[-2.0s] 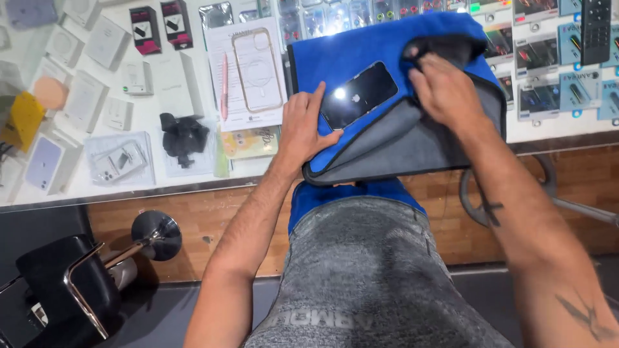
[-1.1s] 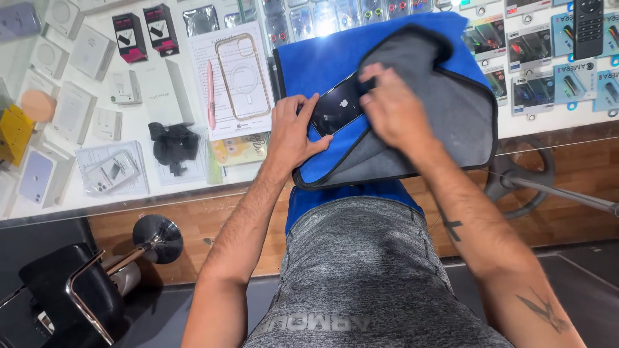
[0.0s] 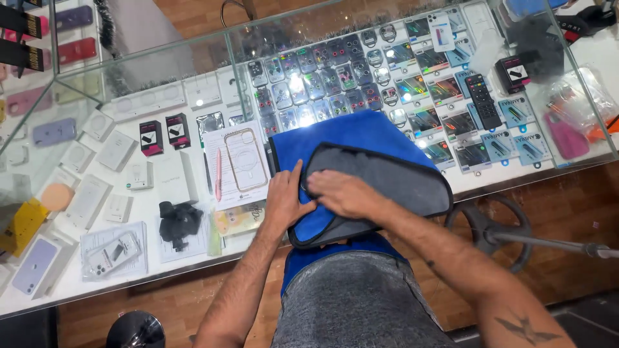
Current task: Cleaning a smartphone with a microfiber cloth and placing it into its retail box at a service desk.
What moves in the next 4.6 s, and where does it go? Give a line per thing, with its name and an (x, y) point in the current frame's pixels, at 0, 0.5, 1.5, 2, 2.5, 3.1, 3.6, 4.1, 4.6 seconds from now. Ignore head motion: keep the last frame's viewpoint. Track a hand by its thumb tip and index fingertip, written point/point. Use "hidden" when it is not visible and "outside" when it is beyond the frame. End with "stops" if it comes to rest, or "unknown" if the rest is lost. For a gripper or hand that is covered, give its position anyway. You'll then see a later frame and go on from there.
purple iPhone: (325, 175) (327, 176) (328, 171) (314, 165) (320, 184) (320, 175) (281, 171) (312, 181) hidden
blue and gray microfiber cloth: (360, 174) (362, 178) (359, 169) (355, 170) (354, 172) (360, 167) (355, 168) (360, 153) (348, 165)
left hand: (315, 203)/(300, 162) (308, 204)/(307, 168) (352, 196)/(310, 162) (332, 204)/(300, 174) (334, 205)/(298, 177) (327, 202)/(294, 170) (275, 209)/(264, 184) (317, 207)/(294, 182) (316, 211)/(284, 188)
right hand: (319, 199)/(308, 188) (365, 163)/(369, 170) (366, 145)/(370, 163) (330, 201)/(315, 194) (320, 165)/(316, 152) (407, 120)/(417, 136) (318, 228)/(324, 220) (397, 102)/(393, 101) (309, 206)/(296, 198)

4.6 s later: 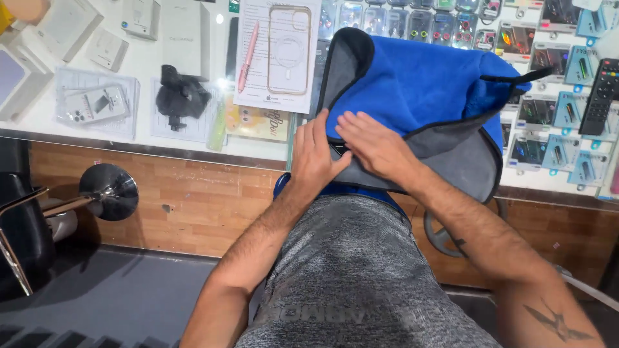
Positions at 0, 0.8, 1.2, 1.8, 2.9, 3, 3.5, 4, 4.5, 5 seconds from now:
purple iPhone: hidden hidden hidden (342, 138) (349, 130) (350, 130) (347, 129) (345, 128) (339, 131) (364, 122)
left hand: (349, 150)/(327, 110) (350, 149)/(324, 109) (348, 155)/(322, 110) (346, 154)/(312, 108) (342, 156)/(309, 108) (343, 156)/(310, 106) (348, 158)/(314, 103) (349, 155)/(323, 106) (339, 162)/(324, 113) (347, 157)/(331, 108)
right hand: (345, 143)/(335, 127) (350, 156)/(342, 141) (350, 157)/(339, 143) (349, 131)/(343, 121) (341, 146)/(331, 139) (365, 124)/(358, 116) (342, 162)/(335, 158) (379, 146)/(370, 140) (367, 155)/(356, 147) (392, 112)/(389, 92)

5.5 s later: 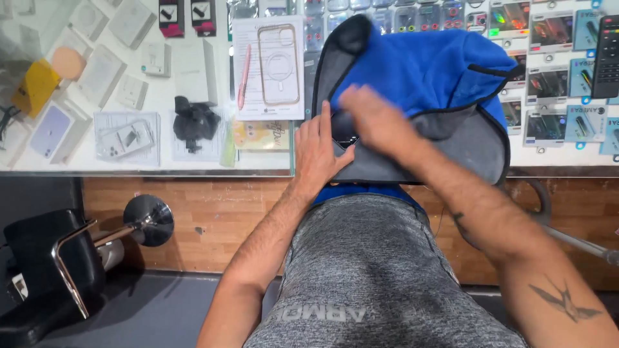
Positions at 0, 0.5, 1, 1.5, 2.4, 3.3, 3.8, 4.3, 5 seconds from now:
purple iPhone: (345, 126) (359, 112) (352, 118) (349, 119) (343, 120) (344, 118) (354, 115) (357, 113) (354, 103)
left hand: (351, 145)/(326, 103) (351, 148)/(325, 105) (349, 147)/(323, 104) (349, 149)/(327, 114) (349, 147)/(328, 115) (349, 148)/(315, 102) (350, 149)/(322, 106) (348, 147)/(323, 104) (359, 125)/(331, 89)
right hand: (349, 115)/(340, 99) (408, 63)/(404, 53) (379, 113)/(371, 97) (369, 92)/(363, 78) (368, 140)/(359, 130) (371, 127)/(362, 117) (405, 95)/(394, 86) (425, 38)/(421, 15) (431, 111)/(428, 102)

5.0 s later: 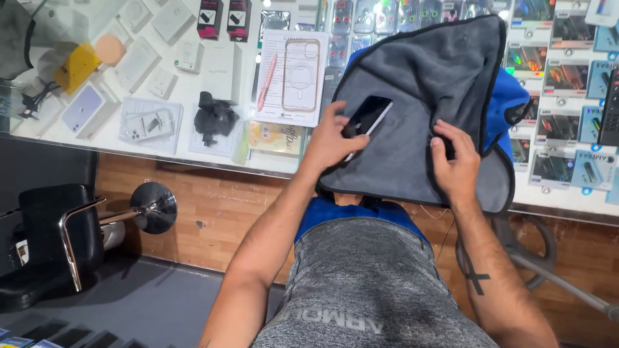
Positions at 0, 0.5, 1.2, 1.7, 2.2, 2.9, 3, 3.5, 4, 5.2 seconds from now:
purple iPhone: (366, 120) (285, 137) (180, 212) (121, 178) (164, 130) (105, 154) (98, 157) (39, 202) outside (223, 267)
iPhone box lid with purple phone picture: (85, 108) (85, 108) (85, 108) (85, 108) (85, 108) (74, 120) (56, 137) outside outside (113, 151)
left hand: (368, 140)/(345, 104) (263, 165)/(293, 117) (172, 248)/(163, 198) (104, 215)/(96, 172) (100, 155)/(111, 155) (66, 140)/(75, 142) (50, 155)/(59, 155) outside outside (74, 168)/(69, 171)
right hand: (437, 136)/(436, 127) (426, 145)/(424, 139) (197, 250)/(198, 191) (147, 222)/(141, 184) (157, 175)/(170, 137) (77, 190)/(119, 154) (70, 193)/(113, 156) (14, 248)/(55, 199) outside (226, 314)/(228, 252)

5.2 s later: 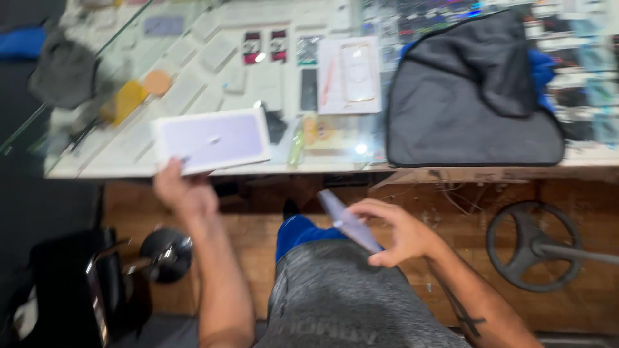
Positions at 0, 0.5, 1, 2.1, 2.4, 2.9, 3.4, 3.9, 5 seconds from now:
purple iPhone: (350, 222) (358, 187) (301, 142) (268, 115) (279, 113) (297, 112) (291, 109) (290, 110) (229, 92)
iPhone box lid with purple phone picture: (213, 140) (244, 133) (225, 94) (205, 79) (217, 84) (219, 77) (215, 80) (210, 82) (179, 109)
left hand: (178, 158)/(172, 162) (209, 105)/(210, 109) (218, 72)/(211, 68) (232, 99)/(237, 79) (241, 110)/(212, 80) (238, 103)/(204, 74) (231, 108)/(202, 79) (227, 110)/(202, 82) (175, 126)/(176, 115)
right hand: (369, 264)/(347, 211) (355, 231)/(357, 188) (287, 172)/(311, 149) (281, 134)/(261, 124) (291, 129)/(274, 123) (307, 129)/(294, 118) (302, 126)/(289, 117) (299, 126)/(287, 118) (221, 115)/(238, 90)

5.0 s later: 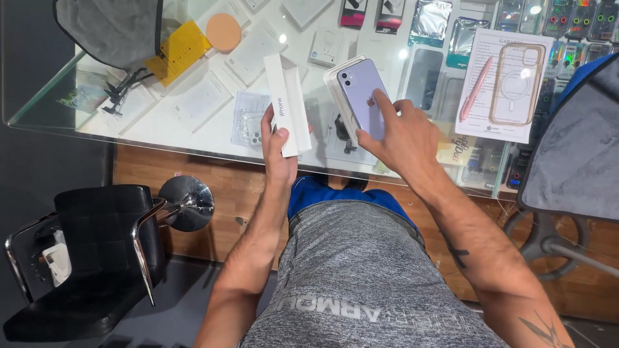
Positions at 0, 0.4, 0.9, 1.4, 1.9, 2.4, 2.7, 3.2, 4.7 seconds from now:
purple iPhone: (368, 101) (356, 98) (350, 97) hidden hidden hidden hidden hidden hidden
iPhone box lid with purple phone picture: (287, 104) (279, 105) (288, 103) (357, 111) (357, 96) (358, 97) (345, 118) (285, 181) (196, 101)
left hand: (285, 130)/(274, 105) (274, 132)/(264, 104) (283, 133)/(267, 103) (366, 158)/(333, 113) (354, 145)/(331, 105) (363, 147)/(340, 115) (329, 170)/(314, 164) (279, 213)/(271, 205) (174, 123)/(161, 124)
right hand: (355, 132)/(377, 97) (347, 124)/(366, 98) (353, 122)/(371, 101) (389, 122)/(388, 95) (366, 102)/(384, 81) (365, 106)/(382, 86) (347, 130)/(364, 107) (307, 199)/(306, 175) (309, 189)/(308, 183)

